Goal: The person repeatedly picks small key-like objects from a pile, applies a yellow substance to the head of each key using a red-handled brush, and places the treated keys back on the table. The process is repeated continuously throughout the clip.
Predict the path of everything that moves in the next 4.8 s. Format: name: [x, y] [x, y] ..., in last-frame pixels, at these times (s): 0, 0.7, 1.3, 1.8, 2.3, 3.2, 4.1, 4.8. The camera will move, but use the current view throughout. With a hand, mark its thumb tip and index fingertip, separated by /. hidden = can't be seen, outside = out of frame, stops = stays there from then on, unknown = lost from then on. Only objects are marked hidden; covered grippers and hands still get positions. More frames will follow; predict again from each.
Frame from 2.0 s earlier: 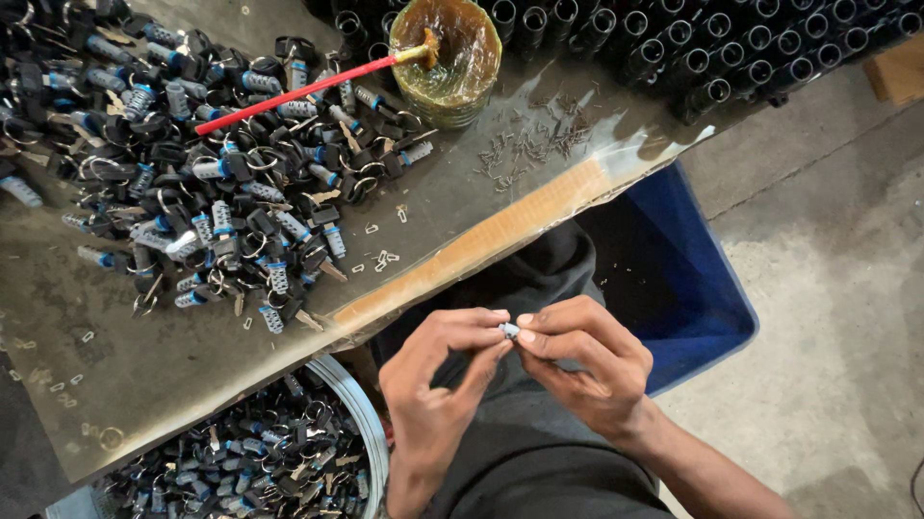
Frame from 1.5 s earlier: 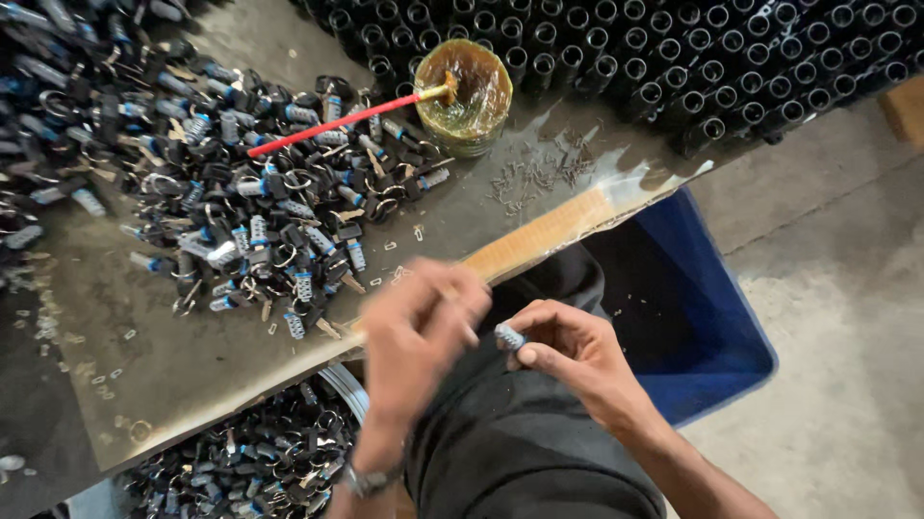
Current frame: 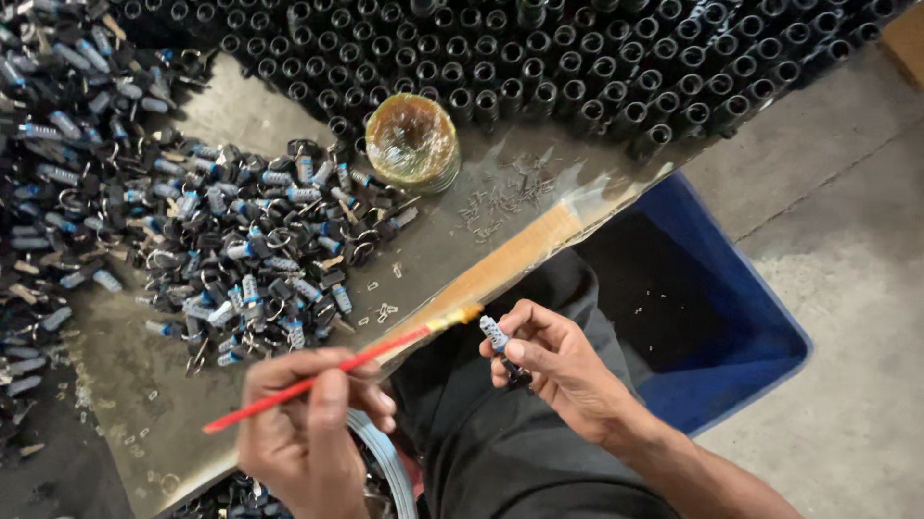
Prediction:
red-handled brush: [344, 368] [363, 369] [335, 368] [297, 173] stops
lock cylinder with black keys: [498, 340] [492, 346] [493, 348] [468, 383] hidden hidden hidden hidden
lock cylinder with black keys: [339, 293] [339, 293] [339, 293] [339, 293] [339, 293] [488, 349] [523, 329] [525, 333]
left hand: [326, 366]/[324, 354] [347, 374]/[347, 368] [326, 363]/[323, 358] [315, 242]/[307, 249] [363, 300]/[331, 297] [448, 351]/[434, 323] [464, 298]/[443, 257] [454, 325]/[446, 317]
right hand: [510, 346]/[507, 338] [502, 356]/[505, 344] [506, 355]/[506, 343] [475, 396]/[465, 375] outside/[326, 471] [490, 359]/[468, 347] [529, 329]/[513, 322] [499, 340]/[497, 337]

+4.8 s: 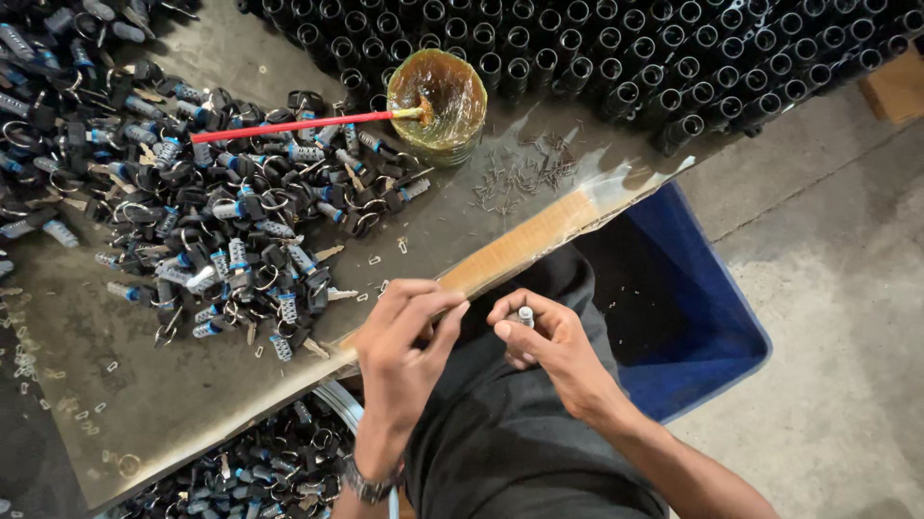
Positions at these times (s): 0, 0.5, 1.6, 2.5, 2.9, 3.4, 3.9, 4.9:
red-handled brush: [310, 124] [310, 124] [310, 124] [310, 124] [310, 124] [316, 121] [314, 116] [365, 355]
lock cylinder with black keys: [525, 320] [526, 331] [549, 289] [488, 353] [498, 359] [502, 363] [501, 348] [498, 345]
left hand: [458, 308]/[452, 299] [472, 341]/[465, 328] [456, 345]/[452, 339] [473, 359]/[463, 347] [488, 367]/[473, 352] [317, 110]/[312, 99] [324, 99]/[328, 93] [355, 358]/[358, 350]
right hand: [501, 326]/[497, 323] [490, 337]/[484, 333] [539, 286]/[515, 275] [509, 351]/[503, 356] [509, 360]/[510, 357] [517, 363]/[508, 353] [512, 347]/[504, 340] [511, 331]/[504, 336]

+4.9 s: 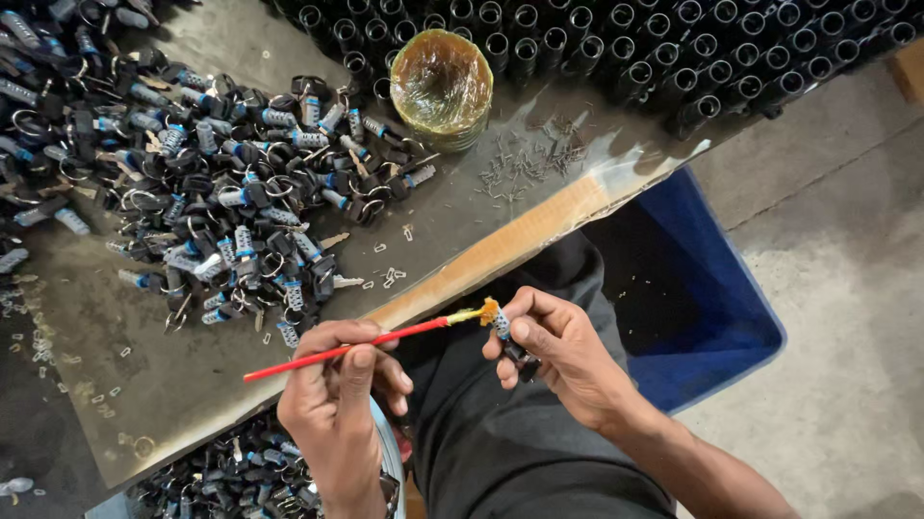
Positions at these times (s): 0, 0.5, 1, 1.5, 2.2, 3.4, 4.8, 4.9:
red-handled brush: [371, 342] [373, 344] [380, 346] [362, 344] [302, 105] stops
lock cylinder with black keys: [505, 333] [502, 336] [505, 337] [503, 325] [475, 342] hidden hidden hidden
lock cylinder with black keys: hidden hidden hidden hidden hidden [486, 317] [527, 324] [521, 327]
left hand: [361, 346]/[364, 337] [360, 348]/[364, 339] [372, 347]/[376, 341] [360, 345]/[363, 340] [270, 238]/[268, 231] [493, 406]/[485, 376] [495, 330]/[490, 317] [496, 340]/[491, 327]
right hand: [518, 320]/[511, 324] [515, 324]/[508, 328] [516, 321]/[510, 328] [519, 315]/[515, 326] [491, 352]/[467, 332] [486, 322]/[463, 354] [538, 331]/[515, 318] [532, 337]/[513, 319]

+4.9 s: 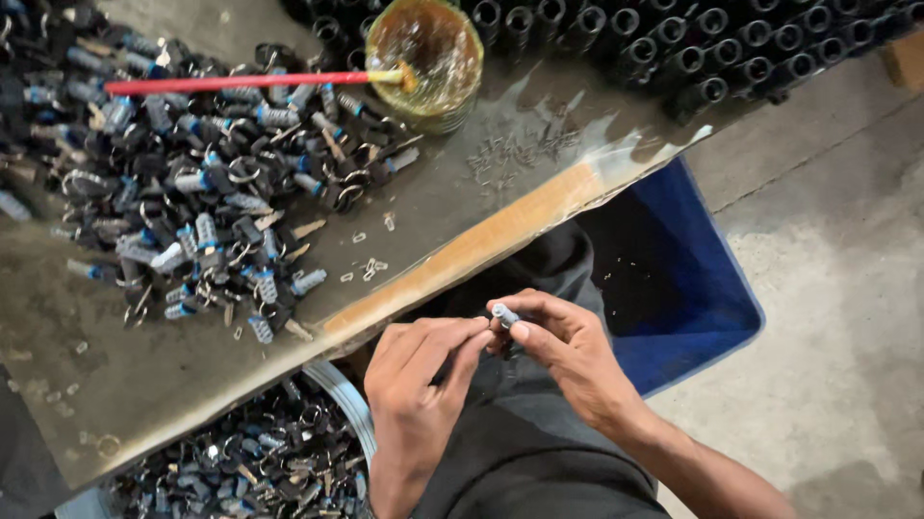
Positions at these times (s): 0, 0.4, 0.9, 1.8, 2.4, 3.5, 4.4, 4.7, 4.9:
red-handled brush: [260, 81] [260, 81] [260, 81] [260, 81] [260, 81] [219, 77] [329, 367] [334, 367] [329, 376]
lock cylinder with black keys: [508, 320] [502, 329] [502, 336] [511, 348] [494, 334] [516, 297] [485, 318] [481, 335] [475, 337]
left hand: [481, 336]/[476, 323] [476, 343]/[469, 332] [483, 351]/[474, 341] [501, 352]/[494, 332] [303, 148]/[282, 118] [247, 57]/[243, 57] [332, 359]/[328, 352] [337, 361]/[330, 356] [330, 366]/[324, 363]
right hand: [519, 331]/[499, 311] [503, 347]/[515, 324] [510, 348]/[513, 347] [528, 357]/[529, 362] [507, 343]/[485, 330] [533, 305]/[507, 294] [503, 322]/[494, 313] [493, 335]/[489, 322] [489, 338]/[483, 327]

